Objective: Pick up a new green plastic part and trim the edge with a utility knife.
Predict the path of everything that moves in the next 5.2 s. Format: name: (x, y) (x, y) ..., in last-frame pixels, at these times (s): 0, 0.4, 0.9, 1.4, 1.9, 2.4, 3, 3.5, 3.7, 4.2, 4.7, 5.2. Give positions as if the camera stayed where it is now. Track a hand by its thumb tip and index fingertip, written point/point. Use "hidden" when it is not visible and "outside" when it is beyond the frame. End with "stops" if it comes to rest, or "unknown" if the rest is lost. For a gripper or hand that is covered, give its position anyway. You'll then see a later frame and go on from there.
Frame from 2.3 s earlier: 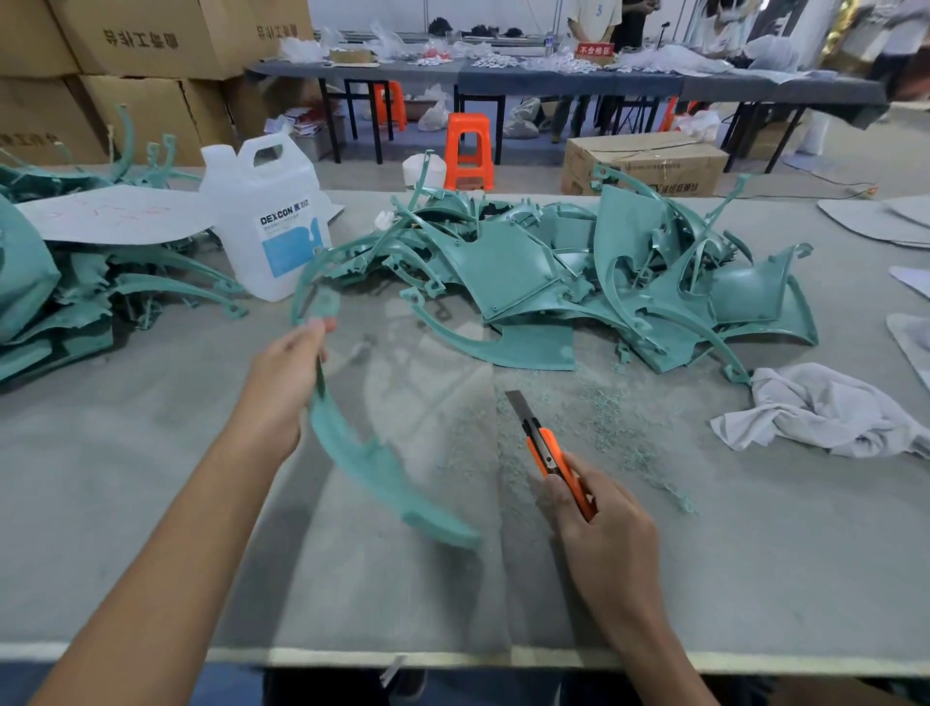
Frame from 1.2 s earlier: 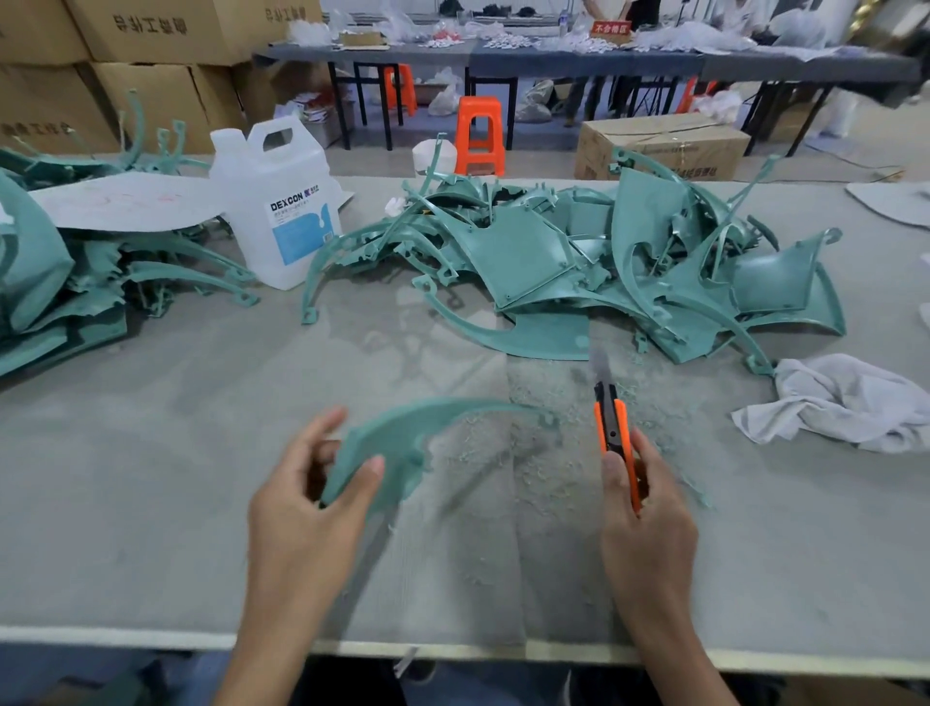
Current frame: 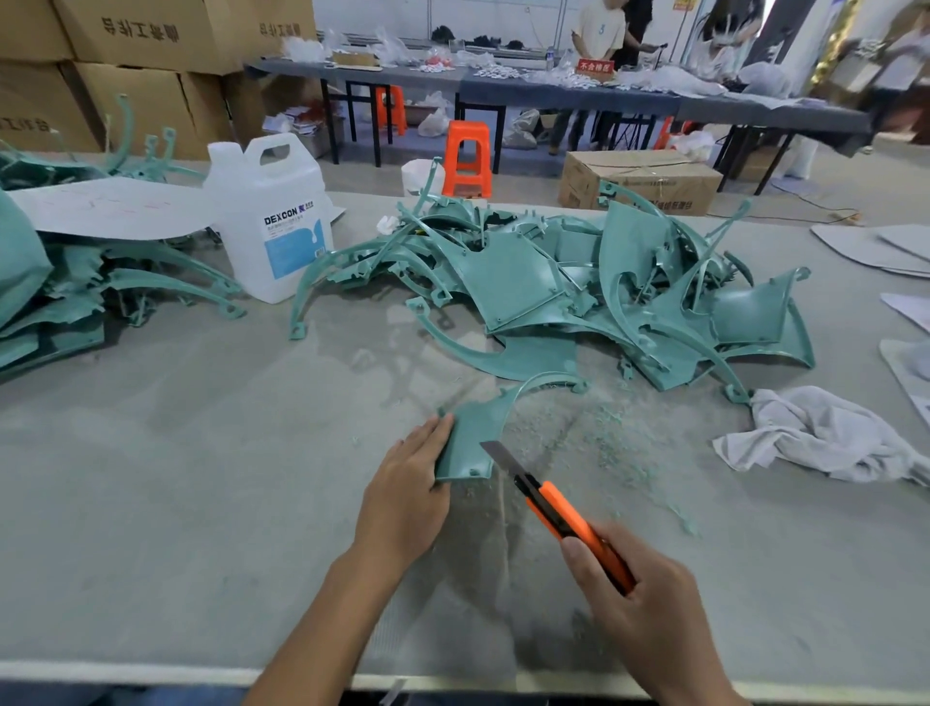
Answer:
curved green plastic part: (477, 429) (479, 433) (482, 430) (477, 430) (476, 431) (474, 430) (466, 422) (462, 419) (456, 419) (458, 392) (458, 406) (451, 409)
orange utility knife: (562, 514) (577, 460) (608, 407) (623, 425) (588, 405) (627, 407) (563, 415) (655, 408) (560, 431) (636, 408) (594, 405) (681, 499)
left hand: (431, 468)/(443, 406) (432, 469)/(444, 407) (432, 469)/(446, 411) (429, 472)/(444, 411) (426, 473)/(444, 413) (425, 477)/(444, 411) (430, 460)/(441, 414) (426, 457)/(440, 411) (430, 449)/(440, 413) (420, 446)/(425, 435) (426, 446)/(450, 425) (424, 450)/(438, 413)
right hand: (571, 554)/(568, 533) (586, 496)/(587, 497) (609, 425)/(616, 444) (626, 453)/(628, 472) (586, 425)/(591, 438) (624, 423)/(630, 451) (552, 440)/(554, 445) (642, 424)/(650, 449) (533, 464)/(531, 469) (629, 417)/(643, 441) (585, 419)/(594, 441) (730, 433)/(751, 424)

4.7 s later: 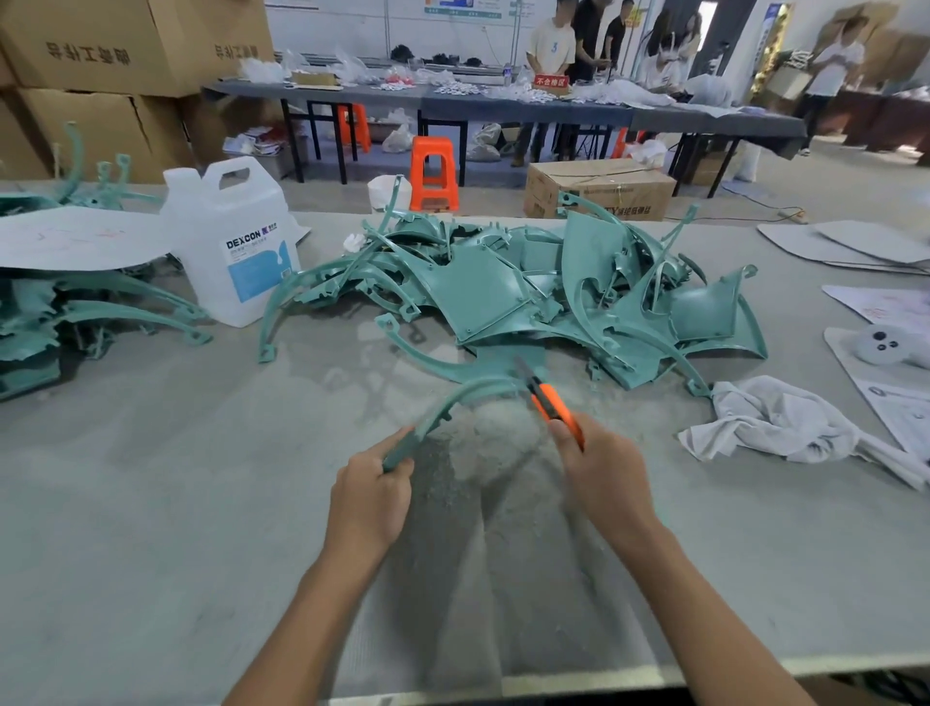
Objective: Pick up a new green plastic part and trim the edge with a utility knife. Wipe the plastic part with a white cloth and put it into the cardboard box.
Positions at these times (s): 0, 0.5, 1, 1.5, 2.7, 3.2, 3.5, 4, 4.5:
curved green plastic part: (432, 418) (424, 421) (412, 421) (459, 470) (398, 448) (427, 497) (435, 462) (451, 387) (390, 443)
orange utility knife: (552, 406) (636, 489) stops
white cloth: (779, 422) (779, 422) (754, 415) (491, 391) (598, 418) (557, 382) (519, 424) (423, 459) (466, 471)
left hand: (402, 460)/(424, 437) (400, 464)/(412, 426) (384, 470)/(387, 460) (442, 523)/(463, 467) (391, 532)/(396, 548) (406, 547)/(425, 478) unknown
right hand: (555, 421)/(565, 442) (691, 425)/(711, 415) (753, 431)/(775, 448) (510, 429)/(487, 421) (608, 396)/(600, 399) (560, 390)/(557, 355) (537, 411)/(533, 396) (386, 526)/(368, 438) (451, 505)/(426, 445)

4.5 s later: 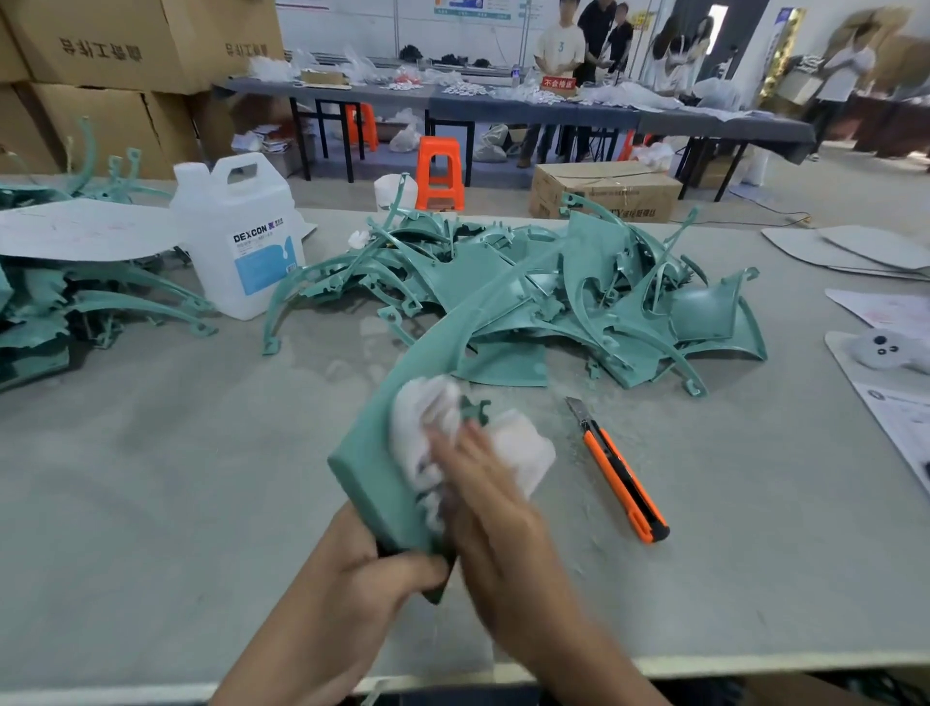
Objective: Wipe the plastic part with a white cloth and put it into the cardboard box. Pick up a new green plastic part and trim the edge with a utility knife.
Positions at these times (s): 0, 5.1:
white cloth: (458, 444) (758, 417)

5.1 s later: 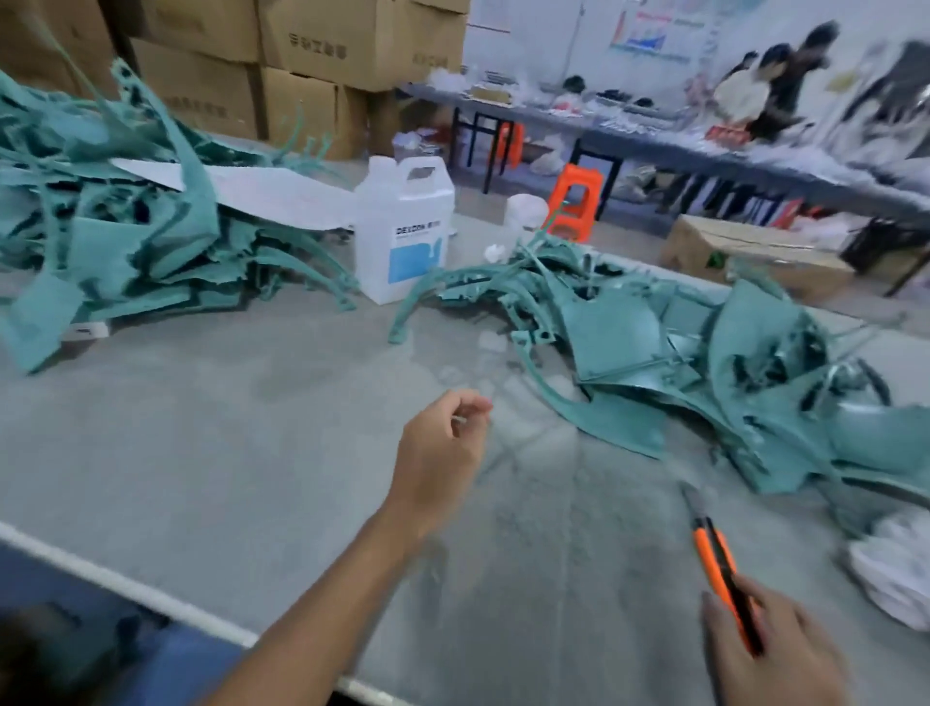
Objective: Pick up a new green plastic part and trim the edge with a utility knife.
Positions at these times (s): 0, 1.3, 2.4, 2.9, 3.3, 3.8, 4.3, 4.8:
orange utility knife: hidden (740, 559) (681, 555) (579, 538) (572, 539) (577, 510) (566, 517) (568, 485)
curved green plastic part: (610, 419) (550, 466) (504, 470) (504, 473) (512, 475) (518, 476) (516, 474) (511, 472)

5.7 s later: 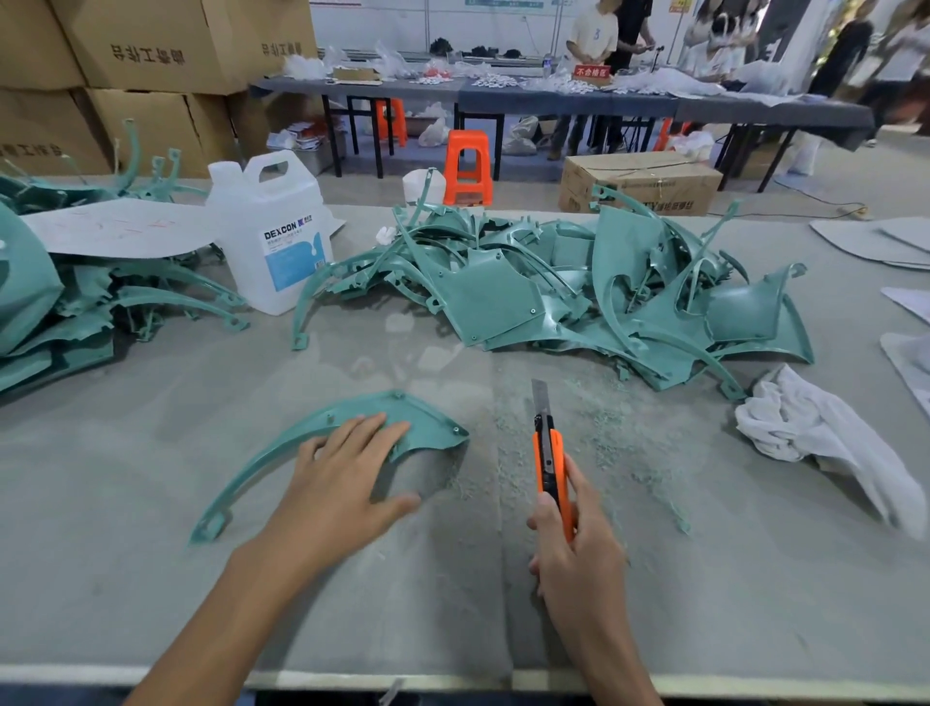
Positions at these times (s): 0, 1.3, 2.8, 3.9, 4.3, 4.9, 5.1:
orange utility knife: (551, 463) (529, 483) (581, 461) (533, 490) (559, 460) (594, 444) (587, 452)
curved green plastic part: (385, 418) (401, 418) (395, 483) (463, 436) (476, 443) (463, 480) (466, 480)
left hand: (426, 494)/(405, 417) (415, 459)/(415, 445) (390, 474)/(397, 427) (423, 480)/(441, 442) (425, 489)/(451, 447) (405, 510)/(443, 464) (397, 498)/(438, 467)
right hand: (538, 499)/(557, 449) (530, 511)/(541, 525) (575, 484)/(576, 485) (547, 531)/(539, 492) (569, 490)/(557, 466) (601, 478)/(587, 468) (595, 481)/(584, 471)

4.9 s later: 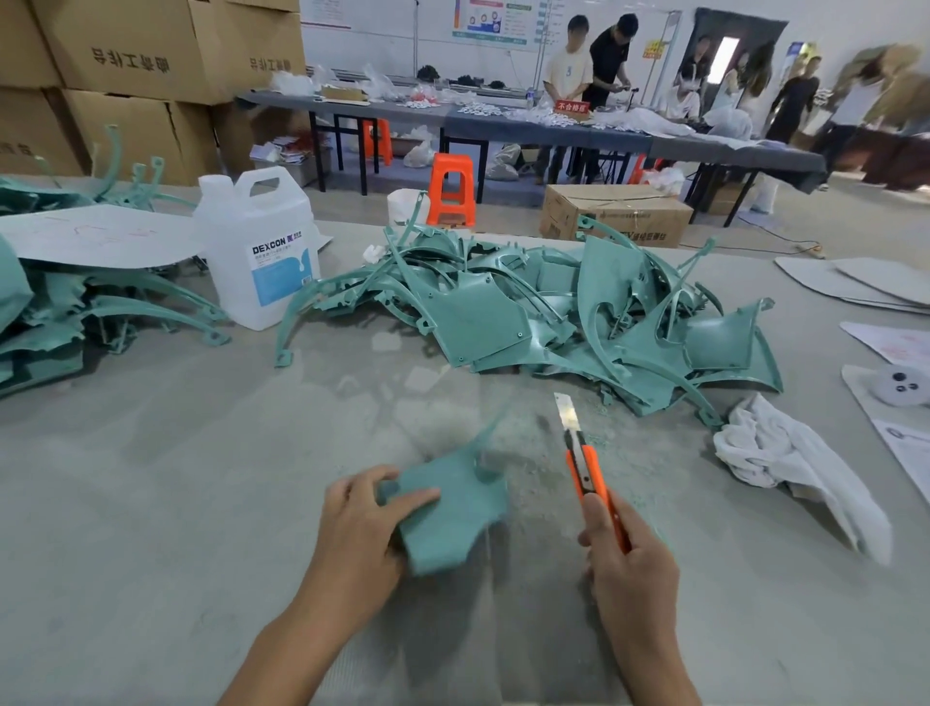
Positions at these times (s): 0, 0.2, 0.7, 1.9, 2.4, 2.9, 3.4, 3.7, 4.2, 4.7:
orange utility knife: (586, 469) (579, 477) (554, 489) (507, 529) (509, 524) (514, 521) (512, 519) (510, 522) (497, 542) (505, 528)
curved green plastic part: (452, 504) (455, 503) (452, 471) (422, 460) (420, 458) (423, 458) (422, 459) (417, 473) stops
left hand: (392, 534)/(432, 487) (385, 522)/(427, 490) (427, 515)/(429, 465) (449, 508)/(409, 438) (446, 507)/(410, 439) (444, 505)/(409, 438) (442, 506)/(409, 442) (411, 534)/(419, 464) (438, 532)/(389, 458) (435, 529)/(387, 456)
right hand: (592, 504)/(578, 493) (586, 506)/(575, 496) (557, 522)/(564, 526) (517, 558)/(529, 552) (516, 551)/(534, 557) (522, 549)/(537, 554) (520, 542)/(539, 551) (517, 549)/(534, 556) (509, 567)/(526, 570) (514, 556)/(536, 567)

